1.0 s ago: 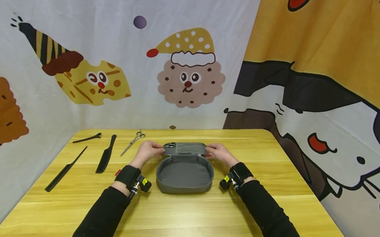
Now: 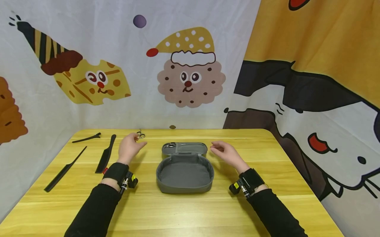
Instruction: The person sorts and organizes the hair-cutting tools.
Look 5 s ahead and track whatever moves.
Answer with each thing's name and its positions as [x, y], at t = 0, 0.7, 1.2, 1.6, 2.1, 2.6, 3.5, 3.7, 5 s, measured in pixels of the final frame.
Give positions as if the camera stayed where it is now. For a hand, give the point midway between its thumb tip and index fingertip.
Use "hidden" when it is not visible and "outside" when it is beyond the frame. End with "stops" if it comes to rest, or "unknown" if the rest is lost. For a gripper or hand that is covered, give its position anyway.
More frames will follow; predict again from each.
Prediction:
left hand: [142, 139] [132, 141] [130, 143] [129, 146] [131, 150] [131, 147] [130, 149] [130, 150] [136, 148]
right hand: [212, 147] [217, 147] [214, 149] [212, 151] [203, 151] [197, 152] [187, 150] [186, 150] [183, 152]

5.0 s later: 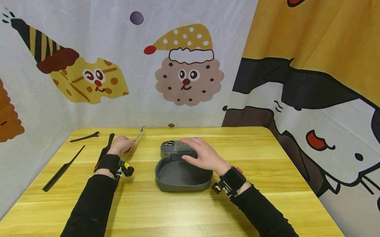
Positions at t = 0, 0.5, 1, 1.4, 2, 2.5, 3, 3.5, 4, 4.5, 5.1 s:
silver hair-cutting scissors: [138, 137] [150, 129] [164, 128] [173, 128] [182, 132] [184, 133] [189, 141] [189, 145] [185, 146] [183, 149] [183, 152]
left hand: [135, 146] [149, 134] [163, 135] [171, 136] [178, 140] [181, 143] [175, 140] [177, 138] [181, 143] [183, 148] [184, 151]
right hand: [182, 150] [182, 143] [182, 136] [180, 130] [183, 128] [183, 130] [187, 135] [187, 146] [185, 153] [184, 155] [184, 157]

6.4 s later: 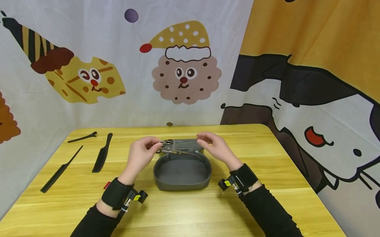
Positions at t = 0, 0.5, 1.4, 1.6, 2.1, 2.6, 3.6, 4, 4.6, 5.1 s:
silver hair-cutting scissors: [174, 151] [165, 149] [154, 147] [152, 147] [148, 148] [147, 149] [148, 149] [148, 148] [150, 147] [155, 147]
left hand: [162, 144] [154, 142] [142, 142] [141, 143] [137, 144] [135, 145] [134, 145] [134, 145] [137, 144] [143, 144]
right hand: [198, 139] [204, 138] [206, 141] [205, 142] [202, 144] [202, 146] [203, 139] stops

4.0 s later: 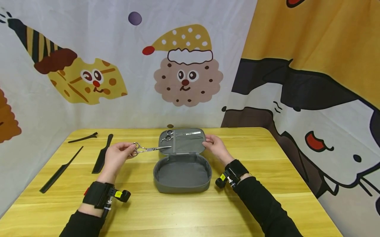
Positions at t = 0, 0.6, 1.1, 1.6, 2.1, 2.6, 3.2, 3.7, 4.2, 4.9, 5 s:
silver hair-cutting scissors: [149, 149] [150, 149] [156, 149] [160, 148] [160, 148] [164, 148] [169, 148] [175, 148] stops
left hand: [135, 146] [137, 145] [143, 145] [147, 144] [147, 146] [152, 148] [157, 149] [165, 148] [166, 145] stops

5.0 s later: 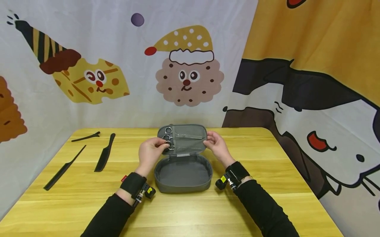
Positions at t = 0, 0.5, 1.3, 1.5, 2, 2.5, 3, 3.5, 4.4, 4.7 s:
left hand: [168, 144] [169, 144] [168, 144] [166, 142] [160, 144] [163, 147] stops
right hand: [205, 138] [206, 139] [205, 139] [205, 139] [205, 139] [206, 140] [205, 142] [206, 144] stops

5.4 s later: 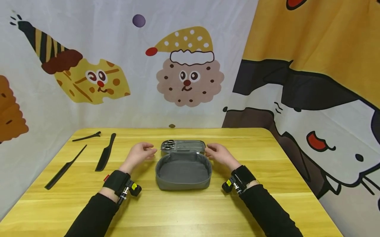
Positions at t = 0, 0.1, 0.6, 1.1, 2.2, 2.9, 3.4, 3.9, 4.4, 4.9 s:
wide black comb with rounded handle: [106, 153] [106, 153] [106, 153] [106, 153] [109, 149] [109, 147] [109, 147] [107, 147] [115, 138] [131, 132]
left hand: [155, 149] [152, 148] [137, 147] [119, 149] [107, 161] [107, 158] [107, 158] [101, 154] [111, 145] [126, 138]
right hand: [208, 147] [208, 147] [210, 146] [206, 154] [202, 186] stops

